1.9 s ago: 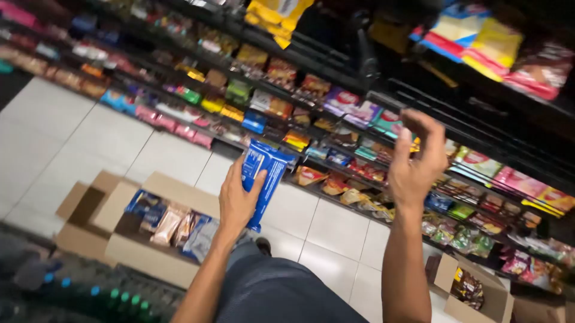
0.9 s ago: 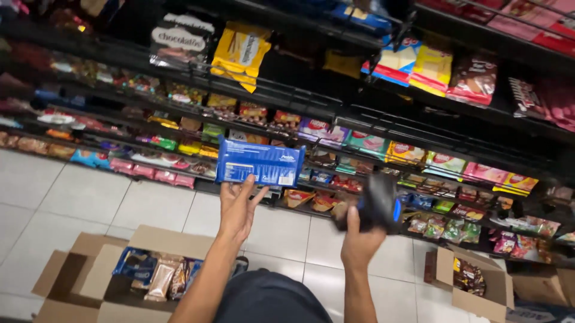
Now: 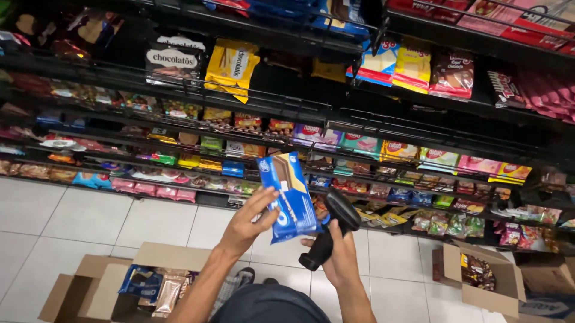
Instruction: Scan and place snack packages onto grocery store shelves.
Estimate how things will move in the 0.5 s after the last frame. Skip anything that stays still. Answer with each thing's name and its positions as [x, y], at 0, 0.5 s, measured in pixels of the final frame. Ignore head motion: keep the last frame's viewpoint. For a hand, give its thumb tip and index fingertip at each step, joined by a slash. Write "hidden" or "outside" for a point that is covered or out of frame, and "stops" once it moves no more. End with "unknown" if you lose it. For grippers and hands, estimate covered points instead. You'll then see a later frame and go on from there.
blue Oreo wafer pack: [287, 196] [302, 204]
black handheld barcode scanner: [332, 226] [346, 226]
left hand: [271, 214]/[278, 210] [257, 183]/[262, 173]
right hand: [332, 220]/[324, 214] [330, 233]/[341, 212]

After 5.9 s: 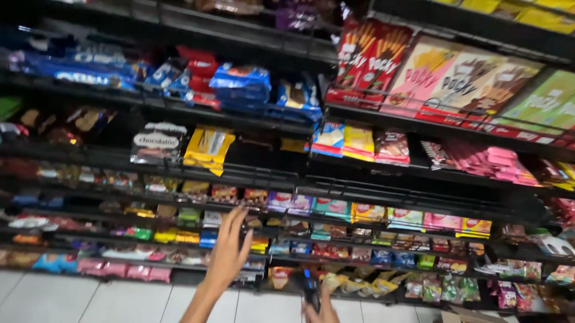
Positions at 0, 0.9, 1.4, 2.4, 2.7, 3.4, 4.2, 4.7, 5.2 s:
blue Oreo wafer pack: hidden outside outside outside outside [222, 314] [243, 292] [241, 300] [249, 298]
black handheld barcode scanner: [310, 289] [261, 177] hidden hidden hidden [286, 184] stops
white and blue checked cloth: hidden outside outside outside outside outside [244, 322] outside outside
left hand: [250, 235]/[245, 214] outside outside outside outside [206, 315]/[234, 298] [235, 298]/[249, 284] [219, 293]/[249, 290] [224, 283]/[257, 290]
right hand: [305, 307]/[315, 288] [262, 193]/[269, 176] unknown

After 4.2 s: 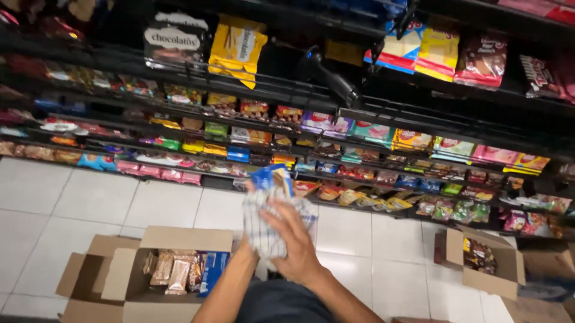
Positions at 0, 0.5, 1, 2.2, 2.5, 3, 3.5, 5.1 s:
blue Oreo wafer pack: [274, 196] [271, 202] [281, 204] [260, 216] [246, 211] [227, 220] [248, 214] [258, 178]
white and blue checked cloth: [274, 224] [283, 242] [288, 246] [295, 229] [270, 244] [279, 227] [278, 235] [281, 212]
left hand: [265, 199]/[279, 187] [249, 192]/[279, 192] [255, 185]/[289, 196] [227, 200]/[259, 186] [206, 211]/[239, 198] [205, 199]/[211, 194] [222, 191]/[243, 187] [252, 201]/[280, 192]
right hand: [272, 243]/[274, 208] [284, 261]/[276, 224] [287, 268]/[278, 234] [291, 247]/[288, 220] [267, 262]/[260, 241] [278, 239]/[267, 210] [276, 247]/[266, 215] [349, 318]/[354, 290]

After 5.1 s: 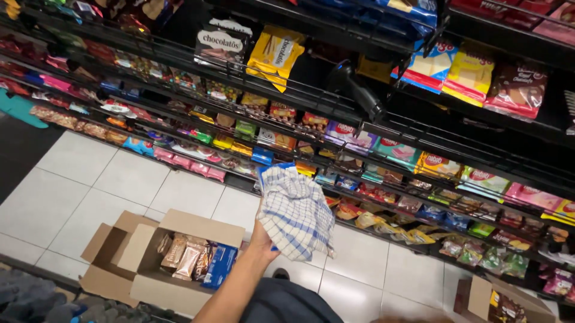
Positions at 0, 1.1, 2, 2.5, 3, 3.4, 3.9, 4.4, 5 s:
blue Oreo wafer pack: [277, 175] [297, 213] [304, 240] [301, 248] [280, 207] [282, 213] [307, 229] [263, 206] [254, 216]
white and blue checked cloth: [295, 214] [323, 204] [321, 190] [326, 211] [293, 241] [292, 240] [338, 206] [298, 250] [374, 209]
left hand: [268, 196]/[295, 193] [301, 207]/[306, 201] [295, 209]/[321, 215] [300, 221]/[319, 240] [259, 193]/[291, 197] [255, 200]/[286, 197] [294, 207]/[307, 211] [250, 192]/[272, 198] [238, 205]/[255, 205]
right hand: outside/[356, 301] [323, 223]/[325, 188] [316, 220]/[316, 187] [322, 217]/[331, 203] [295, 260]/[282, 245] [294, 255]/[282, 251] [347, 214]/[339, 202] [302, 256]/[298, 232] [385, 214]/[392, 199]

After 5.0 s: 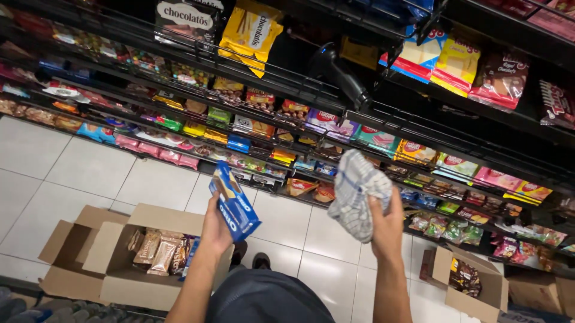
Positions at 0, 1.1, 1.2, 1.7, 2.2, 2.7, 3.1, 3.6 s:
blue Oreo wafer pack: [234, 203] [245, 207] [249, 202] [246, 189] [238, 194] [239, 195] [245, 190] [292, 176]
black handheld barcode scanner: [341, 76] [341, 76] [341, 76] [347, 90] [302, 207] [309, 218] [315, 215] [337, 201]
white and blue checked cloth: [358, 194] [432, 121] stops
left hand: [216, 193]/[234, 192] [232, 195]/[249, 197] [234, 190]/[252, 190] [223, 178]/[257, 174] [223, 163]/[267, 174] [231, 164]/[277, 183] [238, 160]/[279, 177] [279, 172]/[265, 151]
right hand: [368, 198]/[375, 182] [375, 127]/[399, 98] [357, 115]/[384, 88] [362, 123]/[376, 105] [308, 232]/[320, 207] [308, 240]/[310, 213] [309, 233]/[314, 218] [313, 209]/[325, 199]

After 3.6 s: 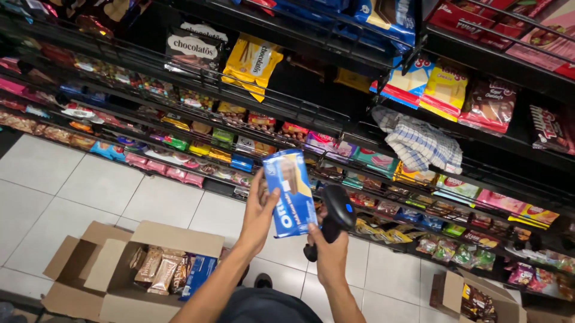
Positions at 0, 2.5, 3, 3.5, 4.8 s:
blue Oreo wafer pack: [290, 194] outside outside outside hidden
black handheld barcode scanner: [332, 218] hidden hidden [353, 188] hidden
left hand: [276, 189]/[264, 169] [429, 71]/outside [429, 49]/outside [320, 151]/[316, 118] [216, 291]/[209, 289]

